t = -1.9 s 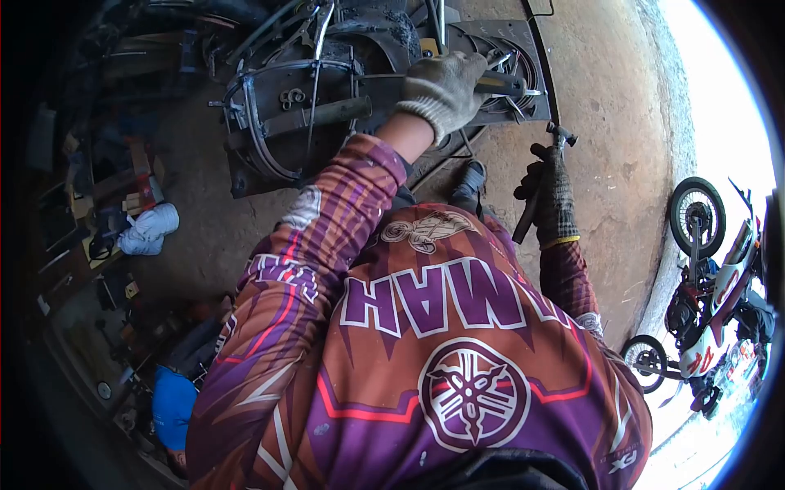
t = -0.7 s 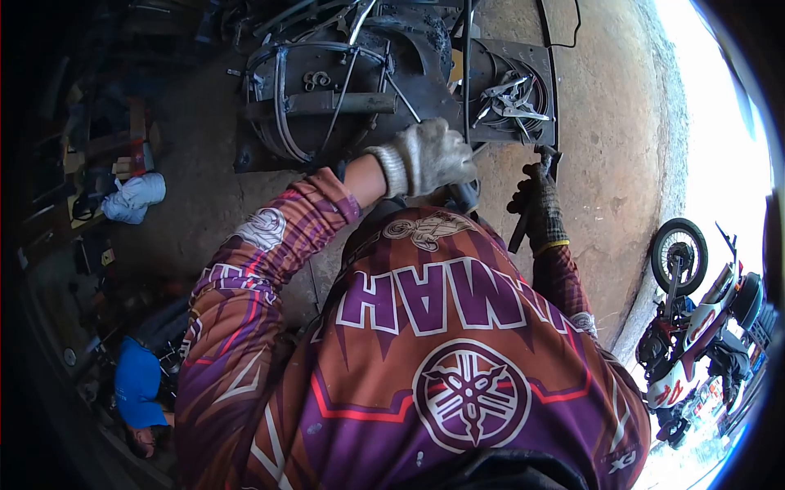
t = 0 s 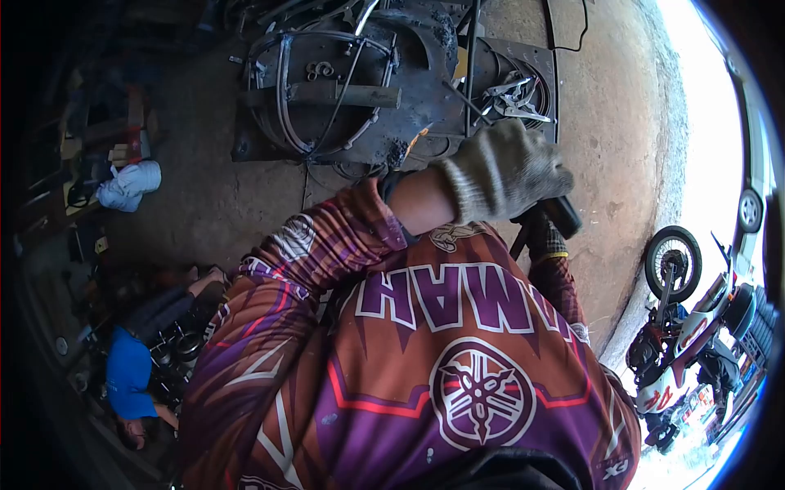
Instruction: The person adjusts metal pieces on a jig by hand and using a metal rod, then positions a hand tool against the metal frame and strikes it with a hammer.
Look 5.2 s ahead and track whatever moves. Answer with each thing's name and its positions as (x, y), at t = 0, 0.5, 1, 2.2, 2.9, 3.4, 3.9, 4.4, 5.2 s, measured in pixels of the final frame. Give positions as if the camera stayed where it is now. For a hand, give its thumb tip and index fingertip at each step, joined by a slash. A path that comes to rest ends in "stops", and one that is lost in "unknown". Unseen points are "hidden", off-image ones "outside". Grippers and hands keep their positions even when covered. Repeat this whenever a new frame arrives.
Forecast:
ball-peen hammer with metal handle: (527, 227) (533, 193) (528, 186) (418, 99) (428, 110) (417, 124) (422, 120) (438, 113) (432, 115)
long screwdriver with black and yellow handle: (509, 147) (437, 185) (392, 201) (289, 150) (284, 162) (264, 174) (189, 146) (185, 126) (228, 177)
left hand: (535, 190)/(558, 179) (475, 202)/(482, 191) (437, 214)/(442, 170) (312, 159)/(305, 121) (312, 164)/(304, 126) (291, 186)/(289, 142) (193, 148)/(206, 110) (195, 122)/(189, 93) (254, 174)/(228, 142)
right hand: (529, 181)/(520, 184) (523, 167)/(523, 174) (515, 164)/(517, 171) (410, 71)/(407, 84) (425, 81)/(423, 93) (414, 108)/(416, 114) (419, 120)/(416, 78) (412, 100)/(453, 78) (422, 138)/(440, 93)

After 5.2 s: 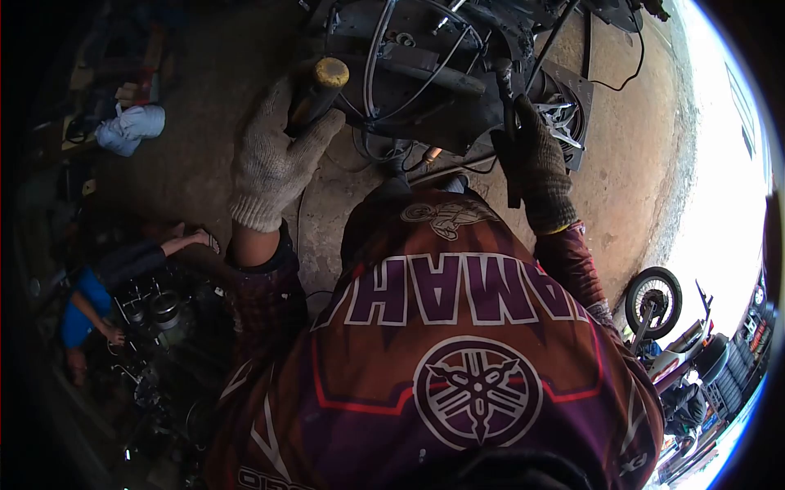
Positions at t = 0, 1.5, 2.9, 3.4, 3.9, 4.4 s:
ball-peen hammer with metal handle: (509, 116) (442, 296) (394, 282) (400, 293) (395, 282) (401, 283)
long screwdriver with black and yellow handle: (304, 113) (408, 232) (414, 195) stops
left hand: (339, 118)/(315, 74) (404, 276)/(406, 270) (423, 229)/(429, 226) (420, 227)/(429, 224) (425, 227)/(432, 225) (426, 225)/(435, 226)
right hand: (496, 135)/(519, 98) (441, 292)/(457, 287) (404, 286)/(392, 266) (415, 286)/(407, 280) (394, 270)/(390, 267) (403, 271)/(398, 266)

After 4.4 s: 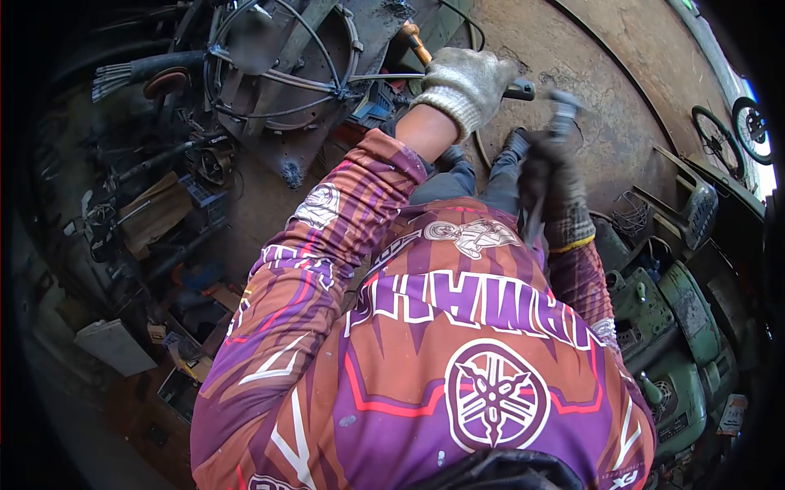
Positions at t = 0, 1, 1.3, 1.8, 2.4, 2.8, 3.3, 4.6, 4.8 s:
ball-peen hammer with metal handle: (552, 147) (548, 142) (583, 157) (566, 158) (575, 164) (545, 201) (487, 240) (461, 222) (479, 235)
long screwdriver with black and yellow handle: (448, 81) (446, 82) (446, 86) (487, 141) (429, 146) (427, 141) (421, 138) (402, 135) (394, 132)
left hand: (492, 84)/(498, 77) (488, 95)/(495, 79) (488, 107)/(496, 88) (534, 185)/(525, 174) (457, 175)/(471, 161) (447, 163)/(456, 150) (447, 162)/(463, 151) (425, 160)/(439, 147) (414, 155)/(429, 140)
right hand: (538, 135)/(531, 140) (528, 139)/(523, 139) (566, 141)/(561, 138) (549, 147)/(544, 151) (558, 150)/(556, 151) (533, 193)/(524, 185) (475, 224)/(467, 216) (452, 217)/(446, 199) (476, 219)/(464, 198)

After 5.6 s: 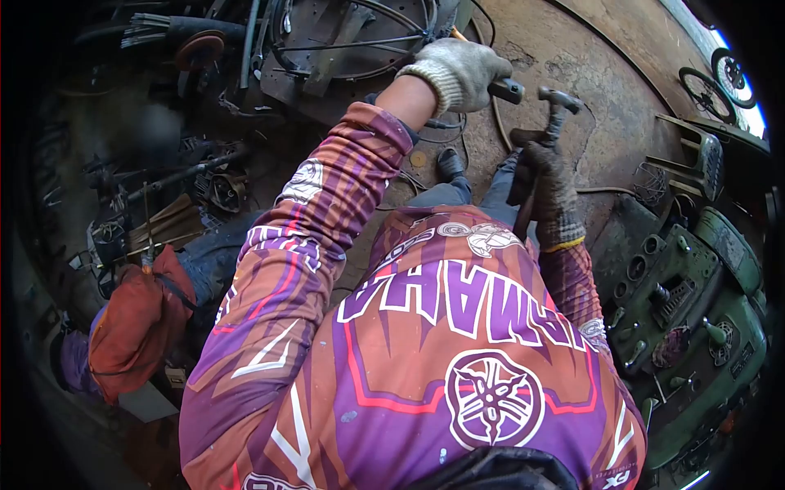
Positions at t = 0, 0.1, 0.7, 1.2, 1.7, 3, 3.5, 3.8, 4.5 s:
ball-peen hammer with metal handle: (545, 147) (563, 152) (566, 171) (569, 177) (571, 179) (545, 183) (519, 212) (512, 207) (520, 205)
long screwdriver with black and yellow handle: (464, 73) (462, 74) (501, 107) (491, 90) (487, 95) (439, 117) (440, 114) (439, 111) (417, 108)
left hand: (482, 91)/(493, 77) (479, 92)/(492, 80) (525, 135)/(532, 131) (517, 124)/(528, 112) (509, 126)/(527, 114) (460, 145)/(472, 135) (466, 139)/(477, 130) (460, 138)/(477, 127) (433, 133)/(450, 125)
right hand: (530, 142)/(517, 135) (547, 144)/(534, 135) (553, 163)/(546, 162) (556, 170)/(549, 166) (556, 172)/(547, 166) (525, 184)/(514, 171) (518, 198)/(505, 187) (484, 192)/(476, 183) (501, 197)/(490, 190)

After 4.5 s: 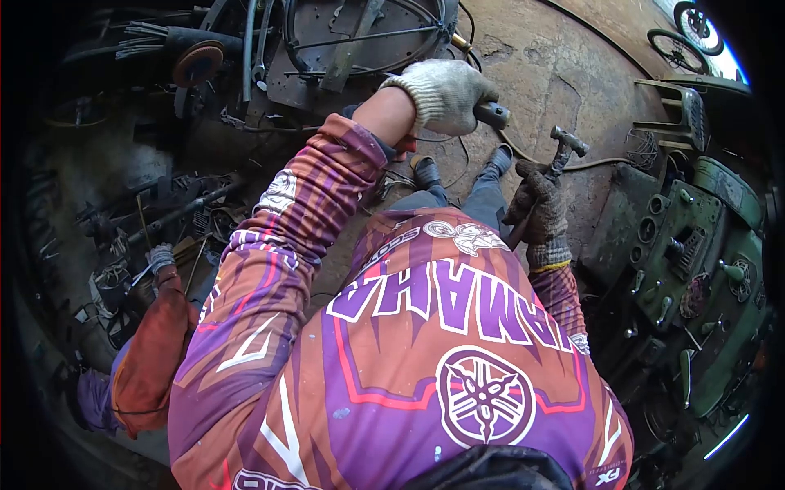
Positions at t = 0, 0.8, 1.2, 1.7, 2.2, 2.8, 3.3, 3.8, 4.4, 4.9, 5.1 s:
ball-peen hammer with metal handle: (549, 178) (549, 174) (549, 183) (546, 180) (532, 198) (526, 197) (542, 182) (574, 135) (545, 120) (388, 83) (304, 98)
long screwdriver with black and yellow handle: (444, 96) (454, 100) (443, 103) (434, 139) (409, 120) (400, 132) (429, 147) (186, 138) (257, 202) (289, 127) (318, 123)
left hand: (464, 118)/(477, 109) (479, 126)/(493, 117) (467, 138)/(487, 127) (469, 188)/(475, 173) (424, 163)/(440, 139) (419, 175)/(428, 158) (493, 204)/(479, 180) (136, 138)/(123, 144) (207, 206)/(209, 198) (299, 98)/(283, 95) (331, 109)/(318, 105)
right hand: (533, 172)/(519, 169) (532, 171)/(520, 165) (533, 181)/(522, 176) (530, 179)/(520, 172) (507, 196)/(501, 188) (506, 195)/(499, 181) (518, 181)/(514, 169) (555, 137)/(546, 133) (535, 133)/(536, 132) (398, 114)/(388, 87) (312, 121)/(305, 84)

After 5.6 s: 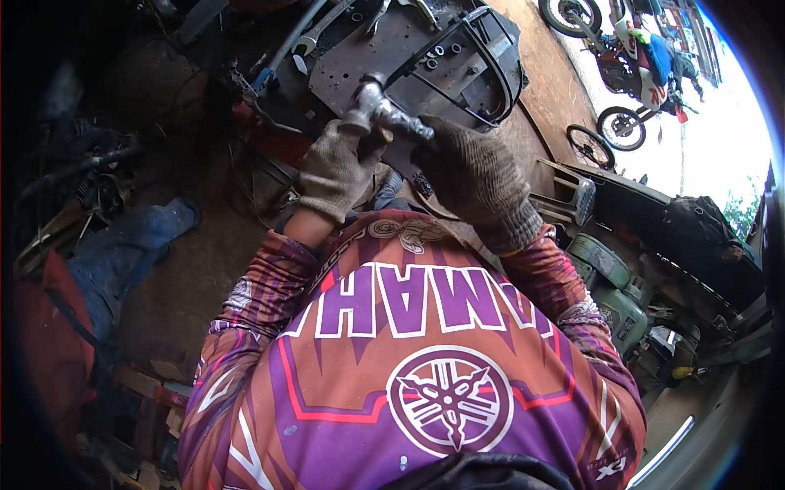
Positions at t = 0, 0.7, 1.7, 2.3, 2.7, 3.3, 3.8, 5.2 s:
ball-peen hammer with metal handle: (420, 132) (431, 126) (452, 133) (446, 153) (458, 173) (468, 139) (467, 144) (464, 190)
long screwdriver with black and yellow handle: (365, 138) (367, 141) (364, 145) (367, 141) (371, 112) (337, 109) (347, 121) (349, 136)
left hand: (382, 142)/(370, 123) (375, 145)/(368, 127) (382, 142)/(366, 125) (379, 142)/(368, 127) (397, 110)/(386, 77) (370, 107)/(354, 80) (375, 89)/(366, 80) (383, 114)/(373, 97)
right hand: (417, 148)/(430, 137) (428, 141)/(439, 128) (451, 158)/(464, 139) (451, 174)/(463, 161) (455, 193)/(464, 171) (469, 158)/(486, 145) (469, 162)/(485, 143) (463, 209)/(465, 194)

